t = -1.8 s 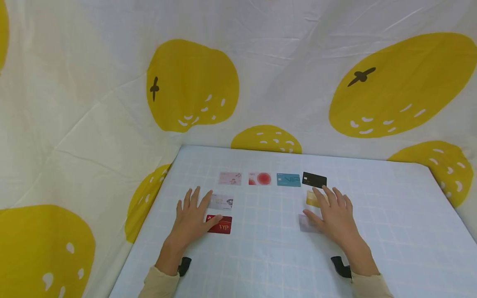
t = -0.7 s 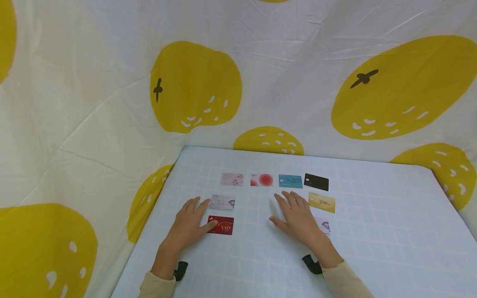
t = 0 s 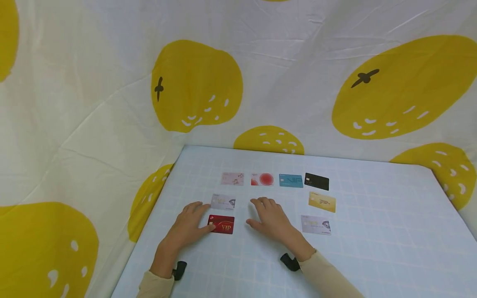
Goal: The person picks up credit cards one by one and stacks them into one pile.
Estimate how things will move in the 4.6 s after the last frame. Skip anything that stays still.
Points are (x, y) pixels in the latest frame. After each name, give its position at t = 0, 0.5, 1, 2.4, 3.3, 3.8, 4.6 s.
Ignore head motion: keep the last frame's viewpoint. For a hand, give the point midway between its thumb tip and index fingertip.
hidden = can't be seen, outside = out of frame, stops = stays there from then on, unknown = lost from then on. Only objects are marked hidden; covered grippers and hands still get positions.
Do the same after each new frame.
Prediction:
dark red VIP card: (221, 224) (221, 224) (221, 224) (221, 223) (232, 216) (247, 210) (270, 203)
left hand: (210, 218) (209, 223) (209, 225) (210, 224) (221, 213) (236, 208) (261, 200)
right hand: (248, 213) (233, 221) (231, 226) (230, 221) (243, 212) (259, 206) (281, 199)

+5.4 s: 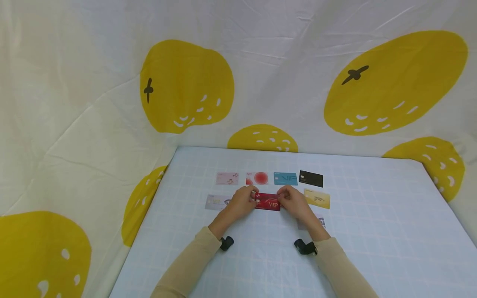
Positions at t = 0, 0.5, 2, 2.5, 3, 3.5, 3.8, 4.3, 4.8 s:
left hand: (258, 199) (258, 198) (249, 199) (229, 197) (210, 197) (206, 199) stops
right hand: (278, 197) (278, 197) (268, 197) (253, 195) (237, 195) (229, 199) (228, 202) stops

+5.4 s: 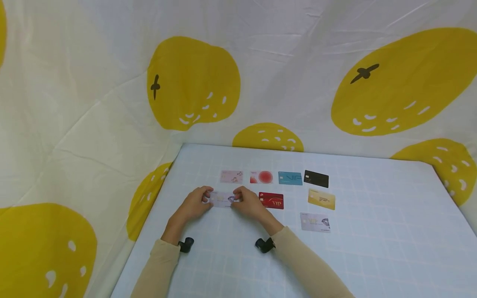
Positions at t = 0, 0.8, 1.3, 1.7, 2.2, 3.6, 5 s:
pale lavender card: (222, 199) (224, 198) (229, 198) (239, 195) (251, 194) (272, 199) (271, 200)
left hand: (211, 199) (212, 197) (217, 196) (227, 194) (239, 194) (259, 198) (261, 196)
right hand: (231, 200) (232, 199) (238, 196) (249, 194) (262, 193) (283, 195) (282, 196)

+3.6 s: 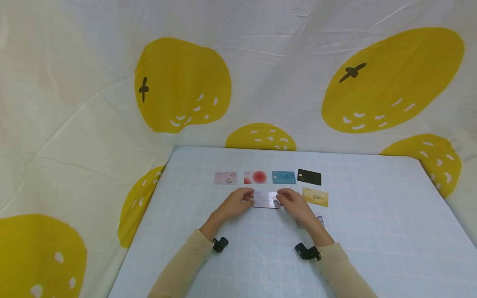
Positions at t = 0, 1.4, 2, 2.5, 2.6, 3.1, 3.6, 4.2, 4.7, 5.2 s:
left hand: (254, 198) (255, 197) (256, 197) (241, 192) (237, 191) (220, 181) (216, 176) (214, 178) unknown
right hand: (277, 195) (276, 196) (277, 196) (269, 189) (265, 187) (248, 178) (236, 175) stops

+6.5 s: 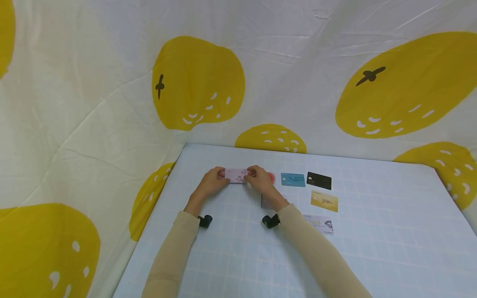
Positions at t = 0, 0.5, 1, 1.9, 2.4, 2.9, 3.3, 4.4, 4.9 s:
pink floral card: (236, 175) (242, 176) (252, 177) (270, 187) (274, 194) (275, 200) stops
left hand: (226, 175) (230, 176) (241, 178) (258, 187) (264, 195) (265, 201) stops
right hand: (245, 174) (251, 174) (262, 176) (281, 186) (285, 194) (288, 198) stops

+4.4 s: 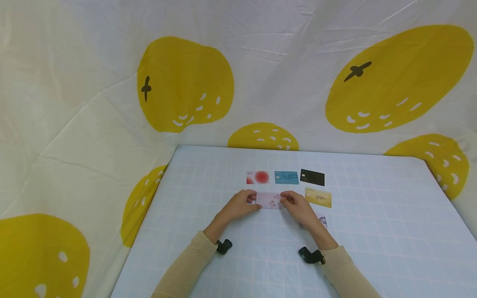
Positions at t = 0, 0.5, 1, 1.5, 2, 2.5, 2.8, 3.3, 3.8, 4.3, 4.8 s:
left hand: (259, 202) (258, 202) (257, 200) (250, 187) (246, 176) stops
right hand: (281, 198) (280, 198) (281, 195) (278, 181) (271, 174) stops

